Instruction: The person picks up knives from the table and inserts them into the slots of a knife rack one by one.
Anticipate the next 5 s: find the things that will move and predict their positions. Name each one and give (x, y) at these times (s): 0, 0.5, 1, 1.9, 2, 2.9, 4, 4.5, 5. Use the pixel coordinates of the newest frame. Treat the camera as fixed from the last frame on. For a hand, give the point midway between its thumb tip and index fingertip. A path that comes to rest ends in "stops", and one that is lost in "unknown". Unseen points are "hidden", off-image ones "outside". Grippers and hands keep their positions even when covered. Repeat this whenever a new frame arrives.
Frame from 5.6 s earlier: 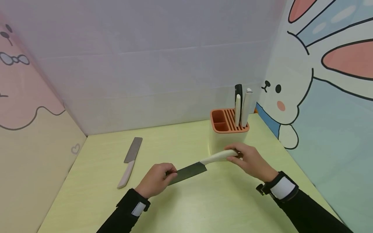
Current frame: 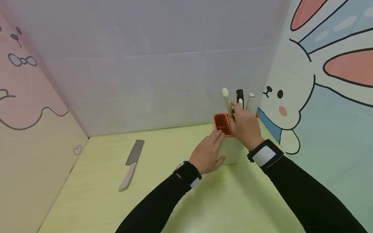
cleaver with pale pink handle: (133, 163) (133, 163) (133, 163) (133, 163) (133, 163) (133, 163) (133, 163) (133, 163) (132, 151)
right hand: (230, 109) (229, 107) (230, 113) (226, 124) (226, 124) (225, 127) (223, 132) (206, 148) (196, 162)

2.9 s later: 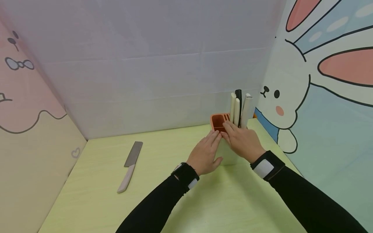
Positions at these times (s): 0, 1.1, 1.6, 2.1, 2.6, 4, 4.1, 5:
cleaver with pale pink handle: (132, 165) (132, 165) (132, 165) (128, 158) (130, 158) (161, 155) (163, 156) (180, 172)
left hand: (221, 147) (158, 153) (128, 166) (128, 174) (127, 174) (161, 174) (164, 176) (176, 188)
right hand: (223, 130) (221, 135) (204, 151) (195, 165) (199, 175) (192, 168) stops

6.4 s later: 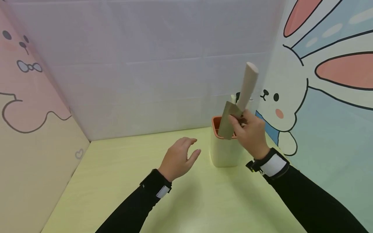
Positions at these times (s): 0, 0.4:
cleaver with pale pink handle: (238, 109) (238, 95)
left hand: (197, 146) (215, 144)
right hand: (231, 117) (235, 106)

